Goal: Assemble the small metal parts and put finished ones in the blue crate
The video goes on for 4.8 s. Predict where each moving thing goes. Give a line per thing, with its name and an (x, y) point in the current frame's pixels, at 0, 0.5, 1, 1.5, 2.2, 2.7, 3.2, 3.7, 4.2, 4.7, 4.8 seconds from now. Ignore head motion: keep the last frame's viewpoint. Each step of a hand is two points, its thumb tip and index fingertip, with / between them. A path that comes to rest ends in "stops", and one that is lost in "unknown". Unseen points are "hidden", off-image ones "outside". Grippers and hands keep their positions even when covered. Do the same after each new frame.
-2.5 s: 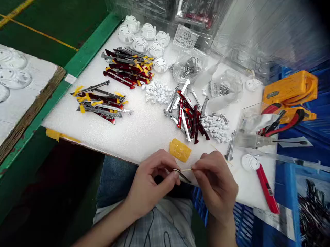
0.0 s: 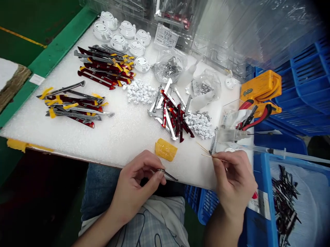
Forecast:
wooden toothpick: (208, 156) (198, 158) (197, 160) stops
long thin metal needle: (260, 133) (260, 133) (261, 135) (236, 170) (196, 165) (241, 167) (294, 149) (266, 141) stops
slim red and chrome metal part: (166, 174) (168, 174) (169, 174) (168, 174) (168, 175) (169, 174) (170, 173) (176, 182) (176, 193) (189, 192) (185, 191)
left hand: (167, 171)/(166, 175) (166, 169)/(166, 175) (167, 170)/(166, 174) (167, 172)/(165, 176) (168, 171)/(166, 177) (167, 171)/(165, 175) (167, 169)/(166, 175) (171, 177)/(172, 187) (183, 188)/(177, 200) (165, 186)/(168, 199) (165, 187)/(171, 199)
right hand: (214, 157)/(211, 159) (202, 158)/(200, 158) (262, 128)/(263, 135) (269, 169)/(252, 171) (220, 156)/(215, 162) (272, 165)/(261, 169) outside/(295, 139) (182, 183)/(180, 179) (180, 187)/(175, 192) (187, 191)/(188, 195) (187, 191)/(184, 197)

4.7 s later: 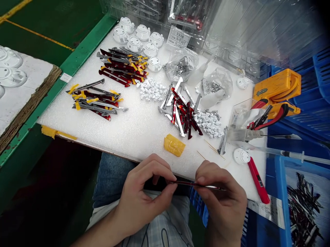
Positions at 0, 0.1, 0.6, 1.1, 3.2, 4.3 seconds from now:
slim red and chrome metal part: (195, 184) (191, 183) (195, 190) (193, 191) (193, 191) hidden
left hand: (172, 177)/(175, 188) (171, 178)/(177, 189) (199, 189)/(200, 188) (184, 177)/(188, 188) (183, 179)/(187, 189) (155, 125)/(163, 133)
right hand: (193, 182)/(194, 186) (193, 182)/(190, 187) (184, 184)/(179, 185) (189, 190)/(193, 184) (194, 183)/(195, 191) (277, 185)/(276, 182)

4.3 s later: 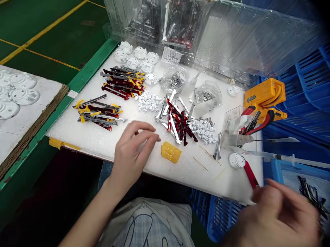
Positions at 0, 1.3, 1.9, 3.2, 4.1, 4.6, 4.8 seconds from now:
slim red and chrome metal part: hidden (170, 118) (190, 184) (198, 189) (192, 190) (191, 189) (192, 196)
left hand: (152, 134)/(160, 141) (158, 126)/(160, 134) (172, 179)/(177, 182) (165, 179)/(174, 188) (172, 178)/(181, 188) (173, 178)/(181, 187) (188, 187)/(191, 194)
right hand: (270, 188)/(270, 186) (223, 168)/(220, 167) (188, 181)/(183, 182) (203, 190)/(201, 191) (200, 193)/(201, 193) (195, 190)/(200, 194) (188, 192)/(194, 196)

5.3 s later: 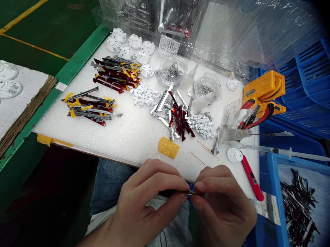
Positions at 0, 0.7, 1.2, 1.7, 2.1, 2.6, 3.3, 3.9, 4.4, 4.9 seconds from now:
wooden toothpick: (198, 158) (198, 158) (198, 158) (198, 158) (198, 158) (198, 158) (198, 156) (177, 149) (179, 150) (179, 160)
slim red and chrome metal part: (190, 193) (186, 191) (183, 189) (179, 190) (177, 188) (173, 184) (157, 165) stops
left hand: (185, 180)/(187, 193) (180, 181)/(189, 194) (173, 182)/(187, 193) (175, 181)/(182, 196) (173, 180)/(184, 194) (168, 177)/(178, 190) (159, 162)/(165, 170) (160, 161)/(166, 168) stops
right hand: (183, 193)/(194, 191) (184, 185)/(188, 192) (184, 185)/(185, 194) (184, 184)/(184, 194) (195, 179)/(196, 187) (209, 170)/(208, 178) (201, 156)/(200, 162) (175, 146)/(172, 151) (177, 146)/(174, 151) (183, 157)/(178, 162)

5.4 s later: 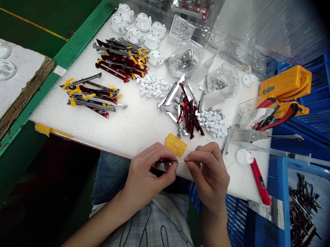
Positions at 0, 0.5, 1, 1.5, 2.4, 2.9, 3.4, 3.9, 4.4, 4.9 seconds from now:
wooden toothpick: (184, 161) (184, 161) (189, 161) (206, 155) (206, 157) stops
long thin metal needle: (283, 137) (283, 137) (283, 137) (283, 137) (283, 137) (232, 165) (212, 162) (246, 166) (269, 150) (288, 138)
right hand: (188, 158)/(181, 162) (187, 158)/(182, 162) (191, 157)/(185, 161) (209, 154)/(205, 155) (301, 132)/(297, 141) (270, 164)/(254, 169) (241, 157)/(229, 162) (290, 169)/(270, 171) unknown

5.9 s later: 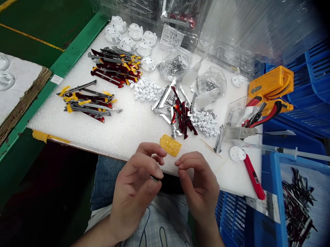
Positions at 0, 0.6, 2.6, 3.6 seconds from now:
slim red and chrome metal part: (156, 178) (189, 174) hidden hidden
slim red and chrome metal part: hidden hidden (178, 123) (188, 162)
left hand: (164, 178)/(159, 182) (168, 167)/(172, 175) (165, 127)/(174, 134) (196, 164)/(185, 163)
right hand: (174, 171)/(171, 173) (191, 173)/(191, 174) (286, 192)/(287, 188) (184, 175)/(187, 170)

